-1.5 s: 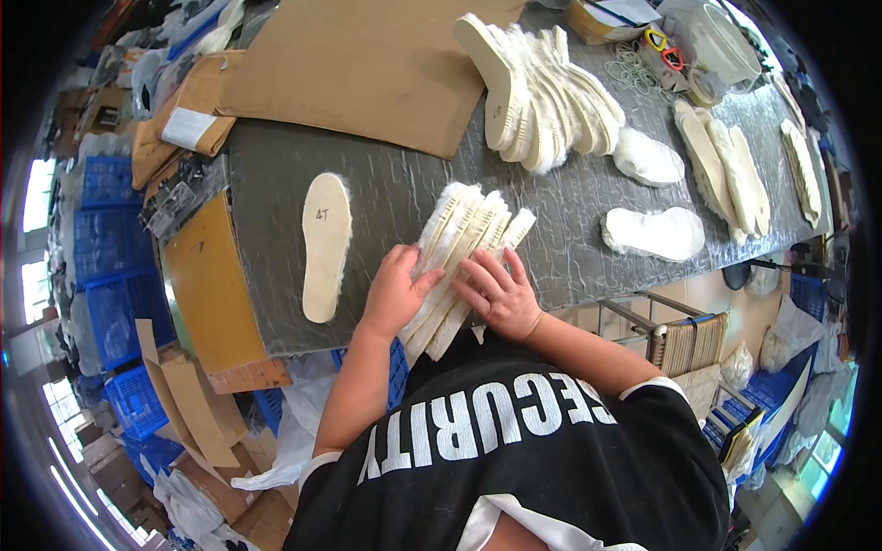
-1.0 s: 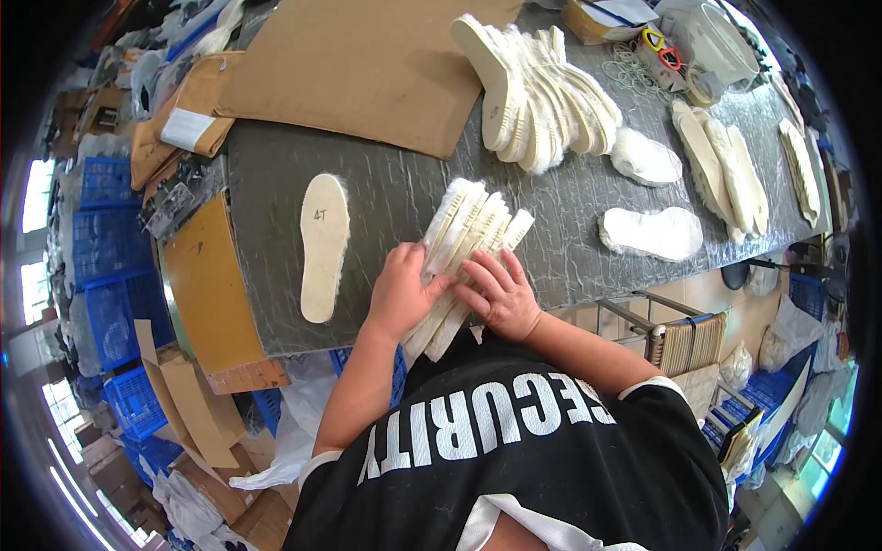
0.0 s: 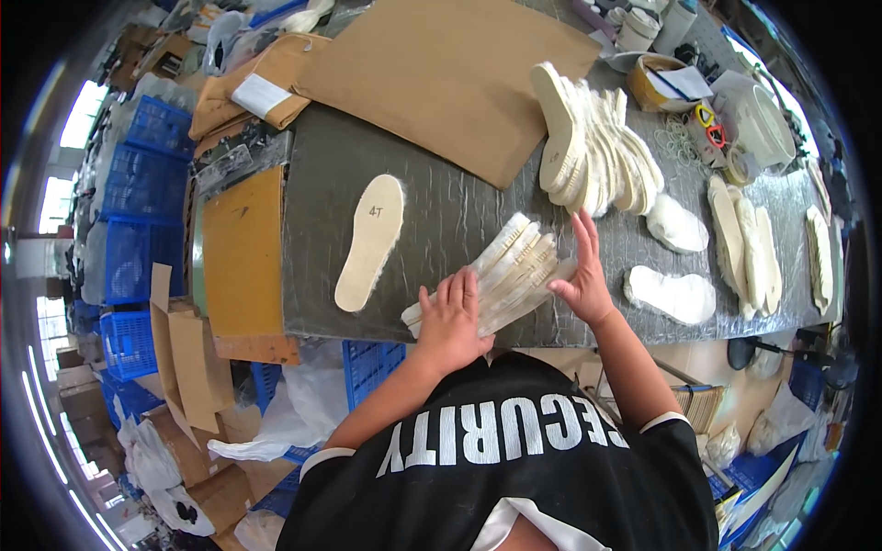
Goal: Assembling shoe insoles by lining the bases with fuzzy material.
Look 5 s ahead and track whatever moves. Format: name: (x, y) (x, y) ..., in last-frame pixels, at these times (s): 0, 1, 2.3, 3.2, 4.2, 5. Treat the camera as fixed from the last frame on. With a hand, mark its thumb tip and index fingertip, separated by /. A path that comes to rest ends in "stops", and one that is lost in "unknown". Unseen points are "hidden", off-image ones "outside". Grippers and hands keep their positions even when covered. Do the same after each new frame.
stack of fur-lined insoles: (496, 278) (520, 292) (735, 263) (699, 256) (518, 103) (500, 92)
left hand: (485, 340)/(466, 272) (490, 272)/(490, 241) (724, 249)/(728, 248) (710, 325)/(729, 293) (528, 142)/(501, 105) (704, 244)/(695, 246)
right hand: (536, 294)/(565, 222) (519, 303)/(525, 293) (743, 304)/(726, 252) (689, 274)/(702, 249) (640, 243)/(659, 208) (764, 280)/(762, 275)

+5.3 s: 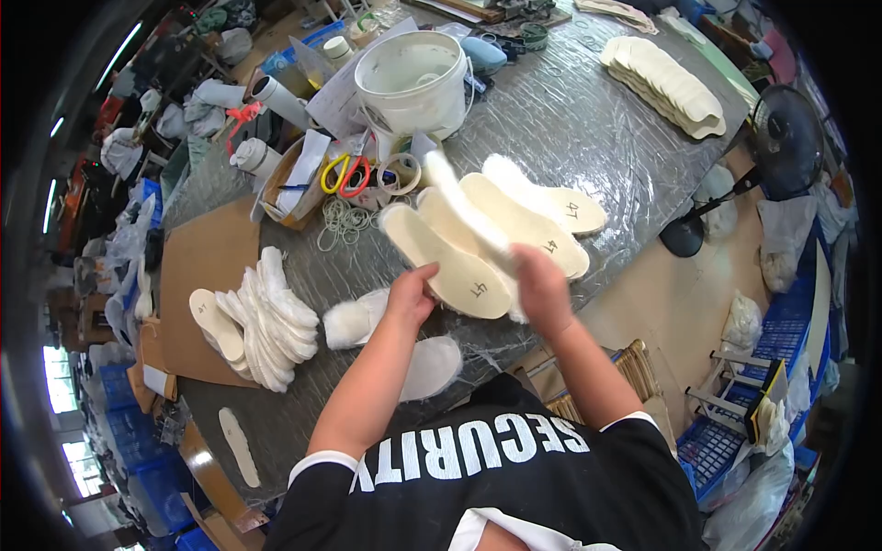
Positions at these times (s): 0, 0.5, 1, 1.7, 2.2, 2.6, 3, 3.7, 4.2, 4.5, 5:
loose bunch of fuzzy insoles marked 47: (485, 237) (474, 250) (475, 249) (469, 256) (459, 259) (459, 259) (484, 263) (427, 276) (296, 432) (286, 411) (294, 407)
left hand: (433, 264)/(437, 261) (427, 288)/(419, 277) (423, 292)/(416, 283) (414, 291)/(410, 281) (413, 291)/(413, 285) (413, 292)/(412, 285) (436, 282)/(439, 269) (399, 332)/(384, 286) (311, 454)/(312, 442) (312, 435)/(331, 435) (269, 332)/(270, 338)
right hand: (517, 263)/(512, 252) (513, 273)/(525, 235) (486, 295)/(509, 247) (485, 309)/(500, 271) (485, 312)/(480, 285) (497, 263)/(504, 238) (537, 233)/(533, 224) (508, 257)/(485, 237) (285, 413)/(280, 399) (278, 405)/(265, 396) (391, 315)/(388, 294)

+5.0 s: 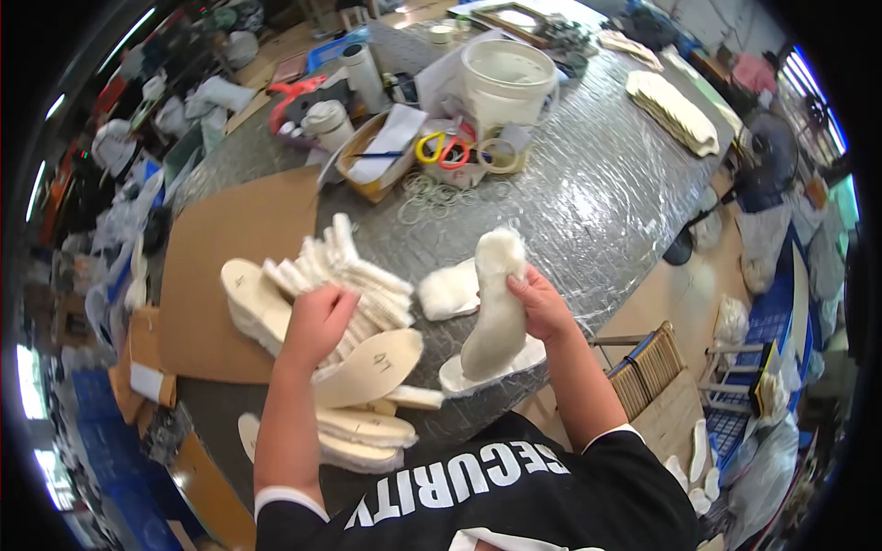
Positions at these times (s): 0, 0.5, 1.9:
fur-lined insole: (496, 306) (572, 307) (495, 402)
red and yellow scissors: (442, 149) (431, 144) (425, 332)
left hand: (357, 300)/(352, 311) (447, 165)/(434, 153) (470, 347)/(451, 333)
right hand: (506, 279)/(493, 263) (583, 262)/(570, 261) (478, 333)/(432, 324)

